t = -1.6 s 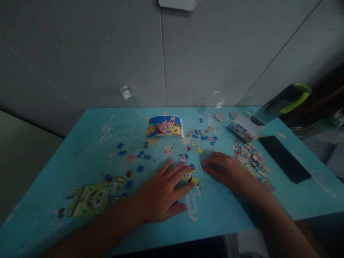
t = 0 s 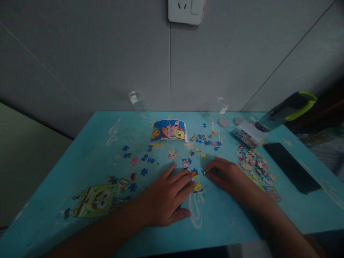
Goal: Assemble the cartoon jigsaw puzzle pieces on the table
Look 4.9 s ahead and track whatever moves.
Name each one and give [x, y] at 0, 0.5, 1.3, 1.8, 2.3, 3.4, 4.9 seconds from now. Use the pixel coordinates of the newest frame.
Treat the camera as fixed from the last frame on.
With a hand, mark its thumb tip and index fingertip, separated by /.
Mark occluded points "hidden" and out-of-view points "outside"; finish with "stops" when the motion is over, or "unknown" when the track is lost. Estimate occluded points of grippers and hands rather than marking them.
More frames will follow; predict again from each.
left hand: [191, 216]/[197, 186] [190, 211]/[193, 188] [187, 199]/[193, 177] [186, 201]/[193, 178] [185, 201]/[194, 178] [188, 202]/[195, 176] [157, 167]/[170, 160]
right hand: [209, 174]/[206, 173] [211, 169]/[205, 168] [209, 168]/[204, 165] [208, 170]/[202, 167] [208, 169]/[202, 161] [214, 158]/[209, 155] [211, 165]/[205, 163]

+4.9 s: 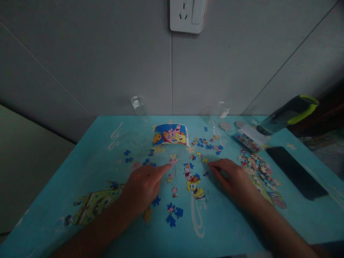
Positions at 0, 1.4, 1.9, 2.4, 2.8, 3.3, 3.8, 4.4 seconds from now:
blue and pink puzzle piece: hidden hidden hidden hidden [215, 141] [193, 167] [191, 171] [190, 170]
left hand: [159, 173]/[172, 165] [181, 190]/[187, 188] unknown
right hand: [213, 170]/[208, 168] [210, 185]/[203, 183] [221, 158]/[218, 154] [212, 142]/[210, 142] [215, 142]/[215, 141] [198, 165]/[195, 166] [195, 170]/[191, 172] [193, 171]/[190, 173]

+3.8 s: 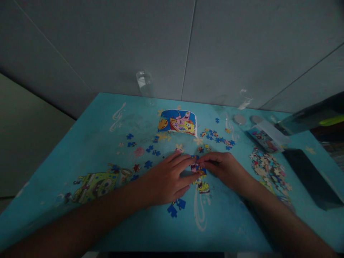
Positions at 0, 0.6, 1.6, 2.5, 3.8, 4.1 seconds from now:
right hand: [201, 164]/[197, 164] [200, 164]/[196, 165] [201, 166]/[199, 166] [201, 165]/[199, 166] [238, 135]/[233, 134] [239, 136]/[234, 134]

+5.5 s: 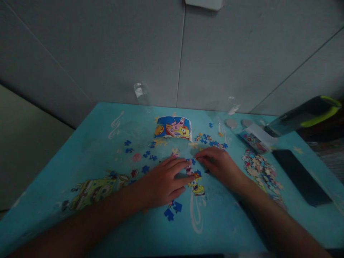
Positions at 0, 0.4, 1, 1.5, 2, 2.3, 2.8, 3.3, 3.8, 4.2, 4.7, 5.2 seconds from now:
blue, red and yellow puzzle piece: [195, 158] [196, 162] [202, 158] [196, 164] [199, 160] [227, 149] [220, 162] [218, 168] stops
right hand: [200, 159]/[195, 159] [199, 164]/[196, 164] [204, 159]/[201, 158] [199, 163]/[197, 166] [204, 157]/[202, 159] [230, 148]/[228, 149] [222, 160]/[219, 162] [229, 153]/[225, 152] [229, 145]/[222, 145] [227, 147]/[216, 145] [217, 141]/[211, 135] [211, 138]/[212, 136]

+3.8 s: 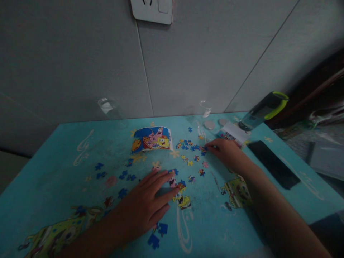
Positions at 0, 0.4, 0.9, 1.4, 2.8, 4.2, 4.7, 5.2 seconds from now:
dark blue patterned puzzle piece: hidden hidden hidden [193, 144] [177, 175] [196, 156] [196, 158] hidden
right hand: [209, 147]/[204, 147] [208, 149]/[198, 149] [197, 145]/[192, 140] [192, 143]/[193, 140] [179, 177]/[175, 178] [198, 152]/[196, 153] [196, 153]/[194, 152] [187, 186]/[184, 184]

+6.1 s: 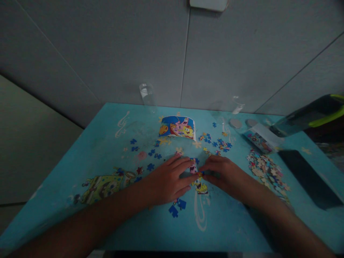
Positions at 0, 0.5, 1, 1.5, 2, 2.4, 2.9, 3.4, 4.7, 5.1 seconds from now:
blue and white puzzle piece: [203, 173] [206, 173] [210, 172] [213, 171] stops
left hand: [190, 187]/[201, 177] [193, 188]/[200, 180] [198, 220]/[201, 212] [140, 167]/[147, 159] [126, 144]/[136, 137] [128, 144]/[137, 136] [122, 138]/[128, 130] [133, 142]/[138, 137] [140, 150]/[146, 146] [144, 154]/[149, 147]
right hand: [205, 176]/[199, 173] [206, 173]/[197, 173] [209, 163]/[203, 161] [218, 152]/[215, 146] [219, 149]/[218, 143] [219, 150]/[218, 144] [219, 150]/[217, 144] [218, 150]/[215, 145] [235, 142]/[231, 136] [250, 140]/[246, 134]

